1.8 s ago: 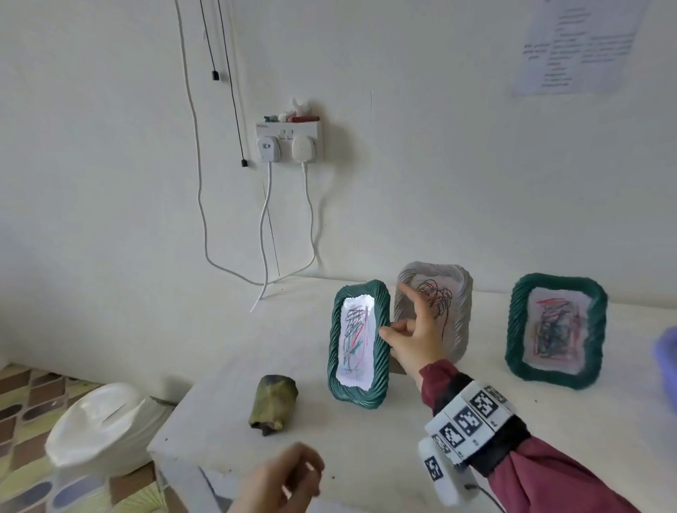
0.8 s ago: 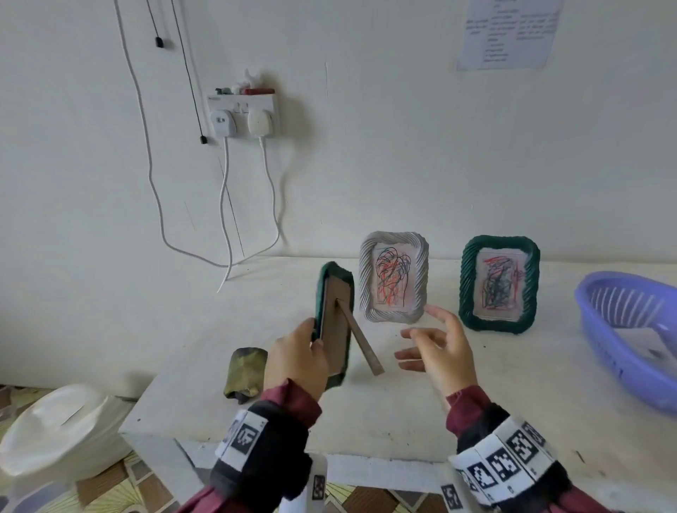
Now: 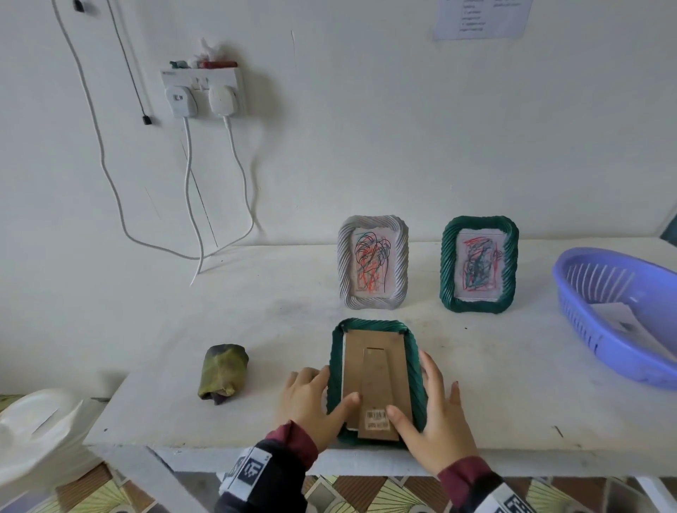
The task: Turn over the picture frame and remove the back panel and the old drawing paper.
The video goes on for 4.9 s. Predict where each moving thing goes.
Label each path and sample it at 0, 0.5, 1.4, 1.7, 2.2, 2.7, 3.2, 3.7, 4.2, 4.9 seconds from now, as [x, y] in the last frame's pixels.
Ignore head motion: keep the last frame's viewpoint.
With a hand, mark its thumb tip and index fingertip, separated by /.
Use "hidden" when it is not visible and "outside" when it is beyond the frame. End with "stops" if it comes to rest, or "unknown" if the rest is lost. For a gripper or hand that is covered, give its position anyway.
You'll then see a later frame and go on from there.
left hand: [363, 393]/[338, 372] [369, 413]/[331, 347] [376, 403]/[347, 339] [376, 402]/[349, 337] [376, 394]/[344, 329] [366, 466]/[358, 417] [360, 463]/[357, 424] [359, 460]/[364, 449] [370, 434]/[347, 409] [382, 442]/[343, 364]
right hand: [386, 403]/[420, 347] [386, 399]/[410, 342] [379, 371]/[393, 332] [378, 369]/[392, 331] [382, 370]/[393, 332] [413, 467]/[409, 429] [412, 463]/[408, 445] [409, 460]/[414, 448] [410, 448]/[406, 427] [393, 378]/[398, 345]

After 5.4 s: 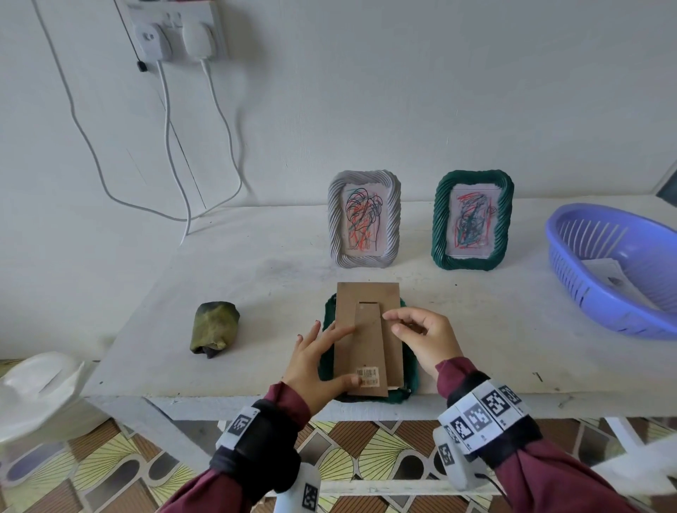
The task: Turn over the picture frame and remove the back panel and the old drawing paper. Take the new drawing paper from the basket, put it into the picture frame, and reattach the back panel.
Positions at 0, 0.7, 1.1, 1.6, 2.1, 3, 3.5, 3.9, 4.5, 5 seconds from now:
brown cardboard back panel: [368, 337] [276, 338] [286, 353] [293, 354] [285, 347] stops
paper with colored scribbles: hidden [366, 345] [375, 346] [375, 347] [372, 347] [378, 336] [399, 329] [435, 322] [540, 307] [586, 307]
paper with gray pencil drawing: [617, 282] [617, 282] [617, 282] [617, 282] [617, 282] [617, 282] [617, 282] [617, 282] [617, 282] [647, 273]
purple plastic basket: [617, 270] [617, 270] [617, 270] [617, 270] [617, 270] [617, 270] [617, 270] [617, 270] [675, 267] outside
left hand: [363, 374]/[356, 326] [264, 340]/[267, 321] [277, 354]/[280, 337] [303, 354]/[306, 329] [351, 365]/[348, 324] [353, 365]/[346, 325] [366, 340]/[377, 318] [404, 329]/[419, 308] [500, 312]/[511, 290] [556, 316]/[556, 297]
right hand: [393, 328]/[383, 320] [406, 351]/[399, 331] [415, 351]/[404, 329] [413, 350]/[405, 330] [393, 345]/[397, 322] [403, 334]/[392, 322] [423, 332]/[416, 316] [497, 313]/[486, 295] [631, 310]/[602, 298] outside/[653, 288]

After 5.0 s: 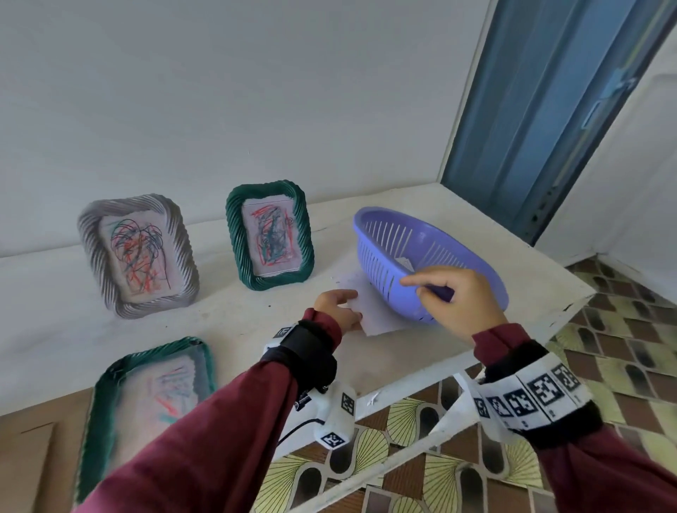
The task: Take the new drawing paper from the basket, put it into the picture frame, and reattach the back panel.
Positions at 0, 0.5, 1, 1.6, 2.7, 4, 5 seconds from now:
paper with gray pencil drawing: [405, 264] [401, 288] [399, 279] [399, 279] [389, 240] [150, 381] [143, 416]
purple plastic basket: [428, 264] [420, 271] [420, 270] [410, 275] stops
left hand: [356, 317]/[357, 296] [363, 315]/[360, 290] [350, 267]/[340, 238] [366, 286]/[351, 240] [368, 264]/[343, 214] [134, 370]/[125, 346] [118, 424]/[130, 393]
right hand: [424, 289]/[403, 282] [406, 325]/[387, 322] [402, 309]/[386, 306] [387, 254]/[379, 248] [403, 209]/[390, 194] [179, 356]/[180, 320] [166, 407]/[174, 366]

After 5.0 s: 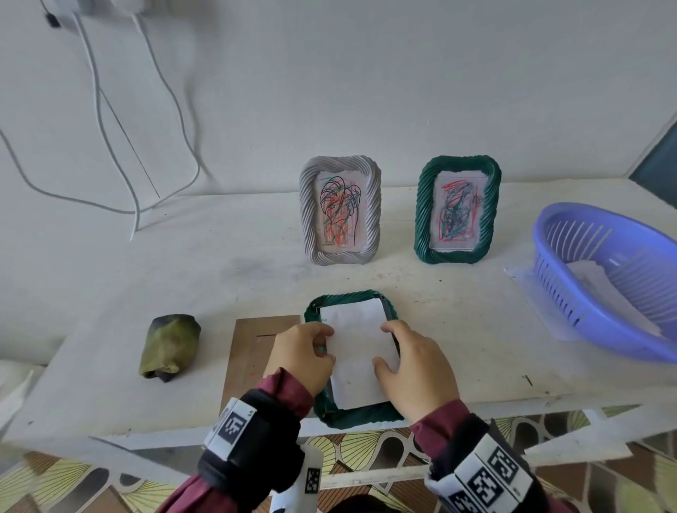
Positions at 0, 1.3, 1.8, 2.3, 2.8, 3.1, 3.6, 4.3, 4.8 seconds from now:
left hand: [329, 352]/[336, 329] [318, 361]/[324, 326] [340, 441]/[328, 331] [339, 426]/[321, 328] [339, 423]/[322, 328] [339, 423]/[323, 330] [339, 378]/[318, 325] [336, 376]/[321, 324] [295, 355]/[279, 318]
right hand: [375, 350]/[379, 317] [388, 337]/[385, 322] [394, 341]/[388, 322] [395, 343]/[388, 322] [392, 343]/[384, 325] [391, 343]/[383, 323] [385, 343]/[385, 322] [381, 347]/[384, 321] [382, 348]/[384, 318]

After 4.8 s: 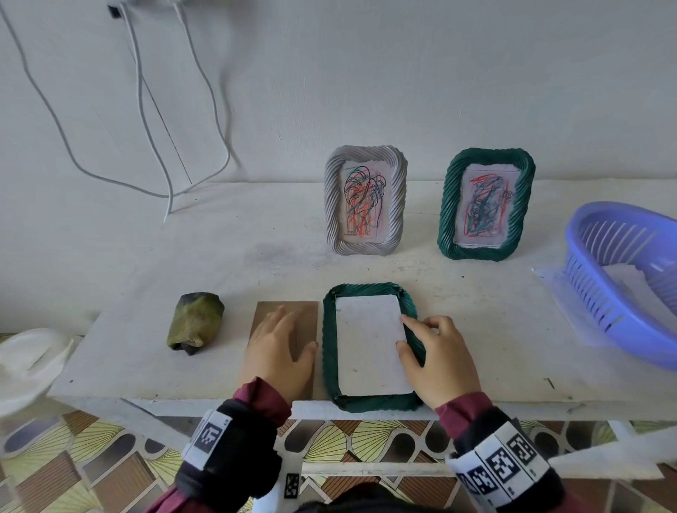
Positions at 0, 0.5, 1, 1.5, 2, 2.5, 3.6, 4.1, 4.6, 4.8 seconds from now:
brown cardboard back panel: [284, 347] [282, 339] [329, 328] [352, 336] [383, 338] [372, 340] stops
paper with gray pencil drawing: [372, 345] [374, 345] [374, 308] [374, 308] [342, 343] hidden hidden hidden hidden hidden
left hand: [313, 339]/[299, 303] [282, 332]/[276, 313] [331, 328]/[321, 296] [333, 337]/[324, 298] [352, 406]/[336, 322] [348, 409]/[336, 324] [353, 364]/[330, 317] [350, 350]/[334, 310] [348, 351]/[335, 311] [335, 346]/[335, 318]
right hand: [399, 339]/[402, 309] [401, 326]/[403, 295] [343, 320]/[353, 273] [361, 330]/[362, 283] [391, 328]/[378, 307] [380, 330]/[367, 310] [392, 339]/[392, 309] [396, 338]/[395, 309] stops

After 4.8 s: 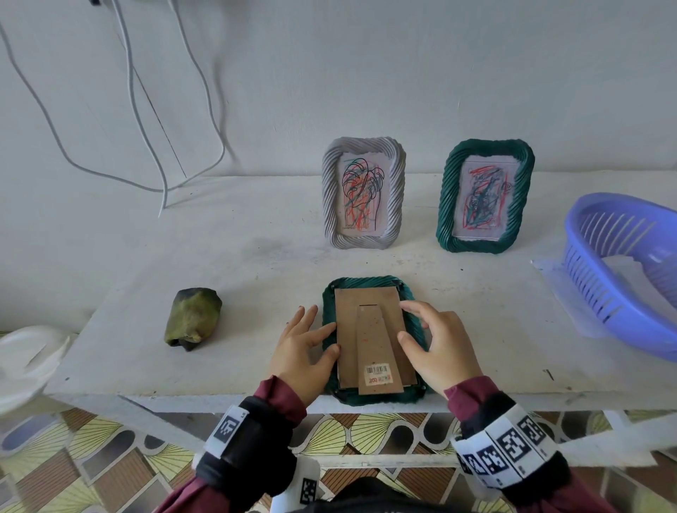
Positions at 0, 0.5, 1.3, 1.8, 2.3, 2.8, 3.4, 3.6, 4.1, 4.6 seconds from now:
green woven picture frame: [373, 340] [375, 343] [374, 344] [374, 345] [377, 358] [379, 367] stops
brown cardboard back panel: [373, 338] [374, 342] [373, 343] [373, 342] [375, 356] [377, 366] stops
left hand: [334, 340]/[334, 312] [326, 351]/[338, 328] [357, 355]/[339, 332] [338, 313]/[338, 283] [346, 327]/[345, 300] [343, 323]/[336, 291] [342, 323]/[336, 288] [342, 325]/[339, 290] [342, 327]/[342, 300] [325, 350]/[325, 326]
right hand: [400, 333]/[398, 301] [411, 346]/[408, 308] [400, 350]/[399, 304] [401, 312]/[400, 282] [398, 322]/[396, 295] [400, 323]/[398, 291] [401, 326]/[393, 301] [401, 326]/[393, 302] [400, 325]/[393, 301] [422, 353]/[421, 336]

